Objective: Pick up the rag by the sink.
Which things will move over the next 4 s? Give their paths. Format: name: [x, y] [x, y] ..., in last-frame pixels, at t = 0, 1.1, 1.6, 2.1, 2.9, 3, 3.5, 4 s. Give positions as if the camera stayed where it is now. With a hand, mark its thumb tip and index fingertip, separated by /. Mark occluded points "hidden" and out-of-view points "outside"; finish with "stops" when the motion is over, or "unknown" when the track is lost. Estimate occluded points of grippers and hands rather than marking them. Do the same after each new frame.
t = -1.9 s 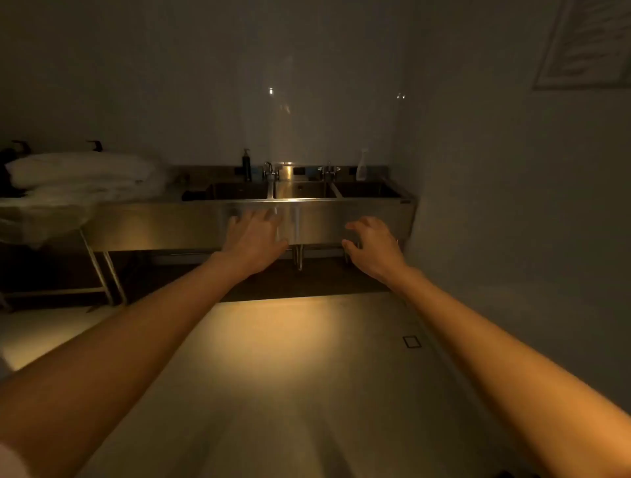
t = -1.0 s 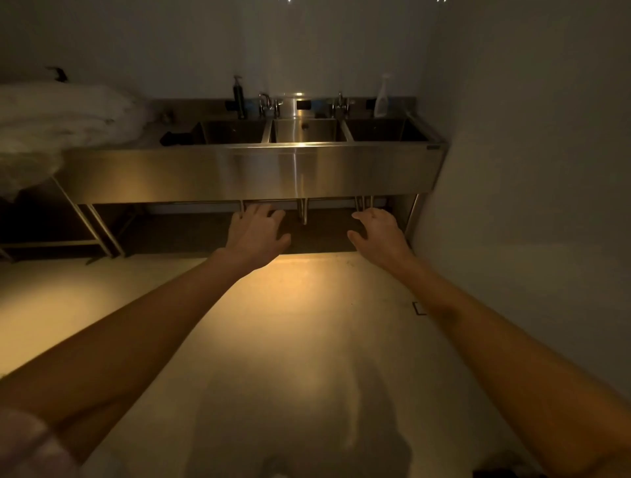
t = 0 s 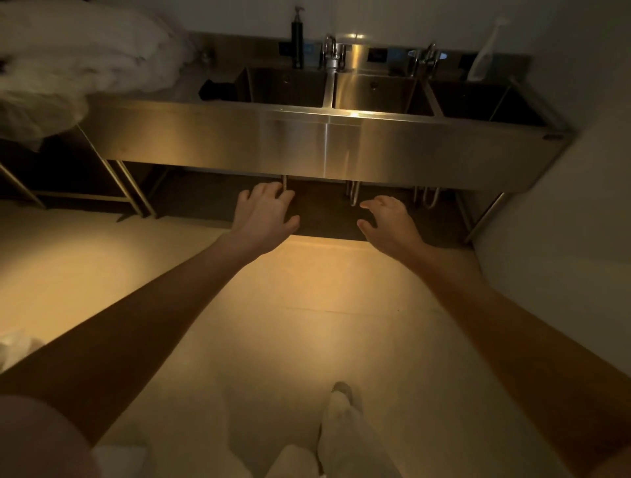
left hand: [297, 214]/[291, 187] [275, 130]/[269, 116] [234, 115]/[228, 104] [223, 98]/[216, 92] [213, 90]/[207, 87] [204, 86]/[199, 83] [189, 83]/[187, 78] [195, 80]/[193, 74]
right hand: [360, 219]/[363, 200] [314, 139]/[314, 131] [273, 123]/[274, 118] [260, 104]/[262, 98] [244, 95]/[242, 91] [238, 90]/[237, 87] [219, 86]/[219, 81] [216, 83]/[218, 78]

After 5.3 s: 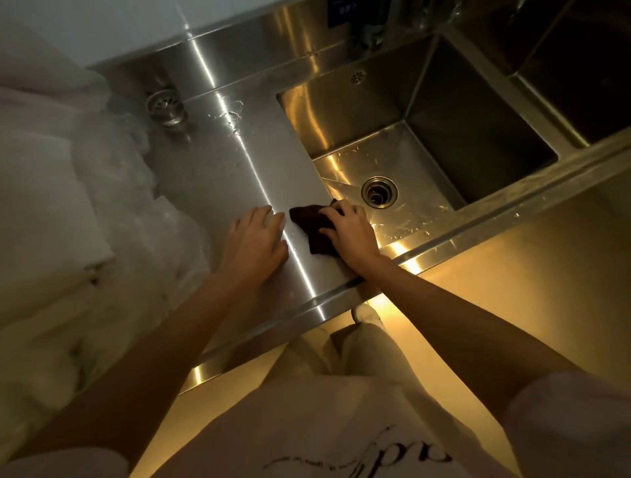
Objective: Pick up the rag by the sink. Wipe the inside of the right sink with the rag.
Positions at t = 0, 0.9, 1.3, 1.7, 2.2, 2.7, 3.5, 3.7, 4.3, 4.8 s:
dark brown rag: [317, 228] [557, 177] outside outside outside outside outside outside outside outside
left hand: [281, 241]/[280, 214] [482, 164]/[482, 107] outside outside outside outside outside outside outside outside
right hand: [322, 227]/[321, 208] [582, 135]/[620, 111] outside outside outside outside outside outside outside outside

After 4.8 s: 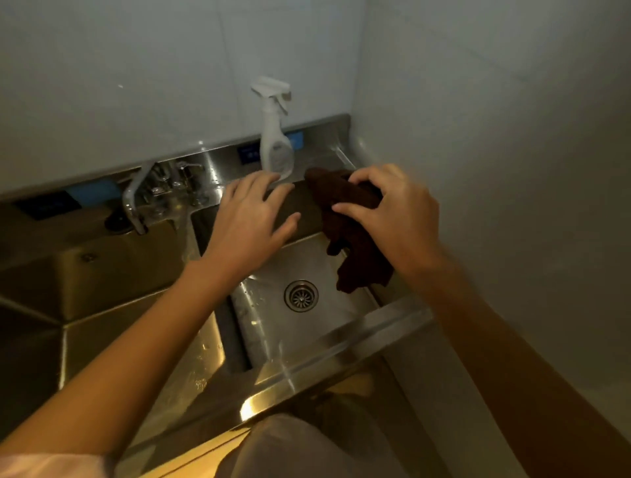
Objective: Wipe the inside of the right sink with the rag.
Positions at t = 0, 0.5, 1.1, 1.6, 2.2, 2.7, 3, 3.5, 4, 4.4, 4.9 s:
dark brown rag: [350, 229] [309, 247] [264, 263] [254, 257] [251, 263] [261, 275] [262, 271] [261, 272] [260, 269] [256, 264] [258, 283]
left hand: [296, 214]/[287, 184] [249, 270]/[237, 249] [224, 285]/[217, 270] [229, 269]/[224, 265] [233, 274]/[231, 270] [233, 274]/[231, 270] [233, 274]/[232, 267] [233, 274]/[233, 269] [232, 274]/[234, 268] stops
right hand: [333, 204]/[346, 185] [296, 239]/[300, 221] [259, 262]/[262, 249] [249, 258]/[252, 247] [250, 264]/[251, 254] [263, 270]/[263, 262] [265, 290]/[259, 270] [257, 293]/[258, 267] [264, 285]/[253, 272] [270, 275]/[250, 266] [276, 291]/[255, 287]

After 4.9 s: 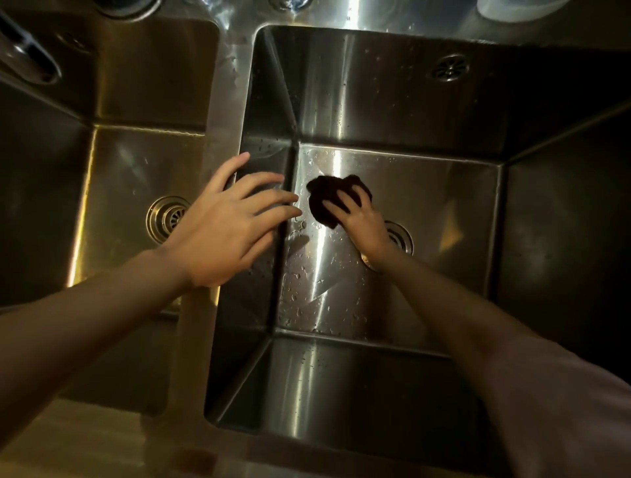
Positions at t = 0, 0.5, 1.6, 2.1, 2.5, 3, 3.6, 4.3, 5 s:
dark brown rag: [336, 199] [334, 197] [317, 189] [317, 176] [322, 169] [336, 195] [362, 199] [382, 185] [410, 174]
left hand: [275, 227]/[294, 209] [276, 227]/[295, 209] [273, 227]/[293, 208] [274, 226]/[295, 203] [278, 225]/[300, 194] [276, 224]/[300, 194] [276, 225]/[298, 197] [277, 224]/[295, 201] [277, 226]/[294, 204]
right hand: [354, 225]/[329, 202] [344, 219]/[328, 198] [321, 209]/[311, 192] [326, 196]/[310, 181] [336, 184]/[322, 169] [352, 212]/[337, 196] [376, 223]/[362, 205] [395, 200]/[386, 185] [419, 191]/[416, 173]

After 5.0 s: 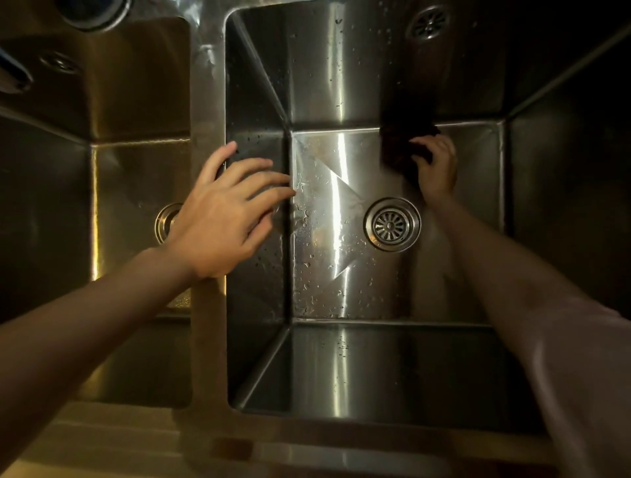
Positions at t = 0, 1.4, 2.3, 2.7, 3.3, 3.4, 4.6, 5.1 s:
dark brown rag: [407, 146] [456, 143] [463, 161] [470, 139] [479, 150] [471, 147] [407, 157] [367, 151]
left hand: [273, 212]/[288, 189] [275, 212]/[290, 192] [278, 214]/[289, 196] [278, 214]/[288, 197] [277, 215]/[288, 196] [276, 216]/[287, 197] [279, 216]/[285, 205] [281, 217]/[286, 205]
right hand: [419, 162]/[413, 144] [462, 159]/[463, 138] [456, 177]/[467, 160] [466, 145]/[479, 128] [478, 144]/[494, 132] [470, 142]/[484, 129] [404, 174]/[411, 150] [361, 167]/[366, 144]

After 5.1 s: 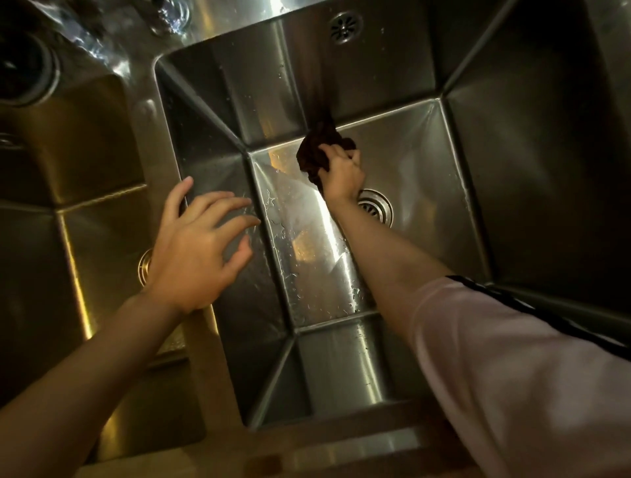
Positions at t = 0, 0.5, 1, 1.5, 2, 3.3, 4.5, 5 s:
dark brown rag: [323, 154] [350, 148] [300, 159] [295, 186] [279, 186] [294, 231] [303, 251] [321, 292]
right hand: [321, 169]/[321, 147] [345, 164]/[349, 140] [286, 182]/[295, 159] [296, 205]/[294, 189] [280, 208]/[275, 197] [297, 243]/[286, 233] [306, 260]/[294, 250] [333, 298]/[320, 294]

